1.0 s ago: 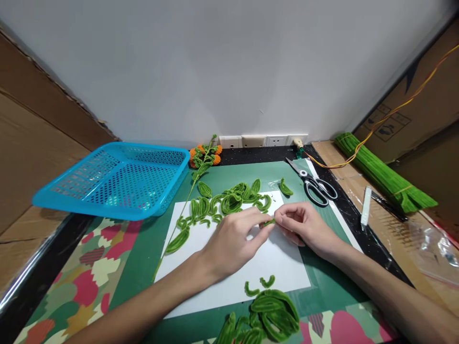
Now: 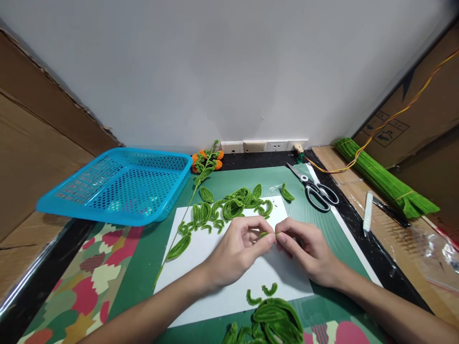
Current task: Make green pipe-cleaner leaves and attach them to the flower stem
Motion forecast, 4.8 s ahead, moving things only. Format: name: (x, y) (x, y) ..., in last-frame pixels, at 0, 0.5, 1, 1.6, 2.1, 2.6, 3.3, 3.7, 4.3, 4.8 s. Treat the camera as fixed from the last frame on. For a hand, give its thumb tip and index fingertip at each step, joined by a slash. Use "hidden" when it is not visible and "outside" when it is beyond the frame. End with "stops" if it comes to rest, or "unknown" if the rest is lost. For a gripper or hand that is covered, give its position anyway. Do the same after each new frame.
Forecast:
small green pipe-cleaner leaf: (265, 235) (265, 242) (271, 235) (267, 235) (272, 237) (278, 239) (271, 243) (272, 244) (275, 235) (273, 232)
left hand: (284, 241)/(276, 244) (271, 244)/(272, 256) (275, 236)/(276, 241) (279, 240)/(273, 241) (270, 245)/(278, 249) (279, 235)/(275, 248) (280, 242)/(277, 248) (283, 245)/(276, 250) (276, 235)/(271, 242) (277, 237)/(269, 246)
right hand: (278, 236)/(278, 247) (273, 236)/(277, 249) (279, 229)/(282, 244) (283, 240)/(278, 246) (276, 233)/(283, 248) (283, 240)/(286, 252) (282, 245)/(285, 258) (279, 245)/(283, 261) (280, 237)/(286, 248) (278, 234)/(282, 245)

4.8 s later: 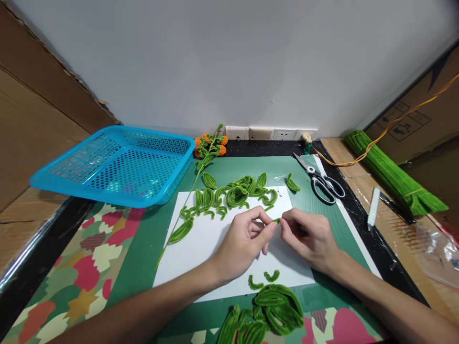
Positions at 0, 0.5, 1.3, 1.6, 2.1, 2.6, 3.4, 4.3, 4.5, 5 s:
left hand: (282, 226)/(272, 235) (279, 224)/(275, 234) (280, 225)/(270, 241) (276, 230)/(263, 246) (279, 228)/(268, 245) (281, 232)/(268, 248) (282, 233)/(270, 250) (279, 233)/(268, 254) (279, 233)/(270, 254) (280, 228)/(269, 245)
right hand: (283, 223)/(285, 234) (282, 220)/(285, 232) (282, 223)/(278, 228) (279, 227)/(279, 235) (283, 225)/(283, 231) (280, 224)/(280, 233) (280, 223)/(285, 236) (281, 224)/(287, 239) (280, 225)/(287, 241) (280, 220)/(282, 230)

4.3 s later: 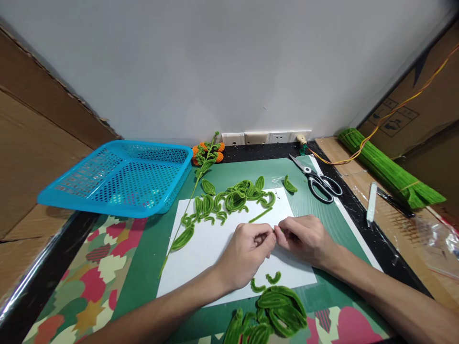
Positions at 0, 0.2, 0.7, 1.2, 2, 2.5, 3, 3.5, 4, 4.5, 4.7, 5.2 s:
left hand: (278, 234)/(268, 256) (278, 234)/(270, 255) (278, 229)/(269, 247) (276, 223)/(273, 235) (283, 229)/(279, 235) (284, 230)/(275, 235) (284, 231)/(276, 237) (276, 223)/(271, 227) (279, 226)/(272, 228) (278, 226)/(270, 228) (275, 224)/(269, 231) (278, 224)/(272, 231)
right hand: (279, 226)/(286, 240) (278, 226)/(286, 242) (278, 222)/(281, 231) (278, 222)/(274, 221) (281, 221)/(273, 216) (283, 223)/(275, 223) (283, 224)/(275, 230) (280, 223)/(291, 239) stops

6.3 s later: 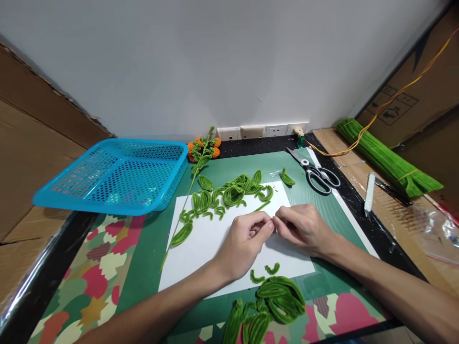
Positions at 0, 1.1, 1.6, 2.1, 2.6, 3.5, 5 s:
small green pipe-cleaner leaf: (273, 219) hidden (265, 207) (274, 218) (283, 229) hidden hidden
short straight green pipe-cleaner piece: (261, 207) (261, 207) (261, 207) (261, 207) (261, 207) (266, 214) (263, 222)
bundle of green pipe cleaners: (386, 160) (386, 160) (386, 160) (386, 160) (386, 160) (386, 160) (371, 150)
left hand: (276, 222)/(275, 239) (271, 219)/(269, 242) (267, 210)/(265, 223) (258, 202)/(260, 221) (281, 235)/(275, 257) (245, 191)/(251, 188) (261, 224)/(274, 221)
right hand: (277, 219)/(286, 231) (275, 216)/(280, 230) (275, 219)/(277, 227) (270, 230)/(280, 241) (281, 220)/(264, 206) (277, 213)/(270, 214) (372, 161)/(391, 149)

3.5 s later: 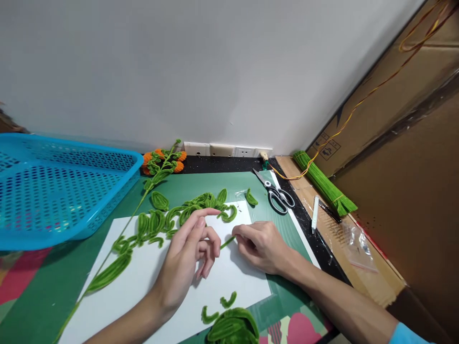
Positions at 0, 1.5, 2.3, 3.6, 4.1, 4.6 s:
short straight green pipe-cleaner piece: (229, 242) (223, 253) (222, 260) hidden hidden hidden
bundle of green pipe cleaners: (323, 183) (318, 181) (318, 182) (353, 231) (183, 310) hidden
left hand: (209, 217)/(217, 213) (223, 254)/(237, 249) (229, 261)/(238, 264) (234, 256)/(241, 267) (222, 246)/(231, 229) (153, 190)/(148, 210)
right hand: (241, 240)/(234, 241) (319, 190)/(331, 182) (320, 191)/(327, 187) (349, 250)/(338, 239) (228, 305)/(221, 257) (250, 301)/(248, 300)

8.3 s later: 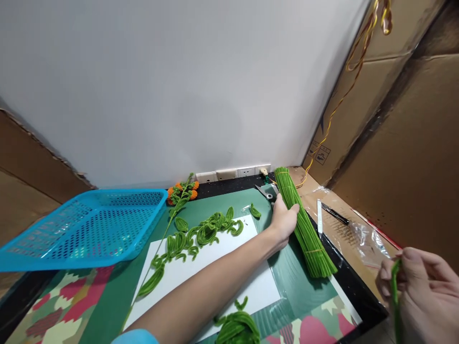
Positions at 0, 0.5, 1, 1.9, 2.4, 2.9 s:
bundle of green pipe cleaners: (302, 223) (309, 231) stops
long single green pipe cleaner: (396, 304) (339, 288) (281, 207) (260, 205) (255, 200) (236, 213)
left hand: (306, 205)/(296, 190) (307, 231)/(321, 232) (238, 249)/(248, 246) (231, 255)/(228, 235) (231, 256)/(237, 267) (233, 263)/(235, 261)
right hand: (395, 247)/(398, 259) (353, 229)/(350, 237) (331, 159)/(331, 176) (298, 186)/(296, 199) (298, 181)/(294, 188) (273, 199)/(267, 209)

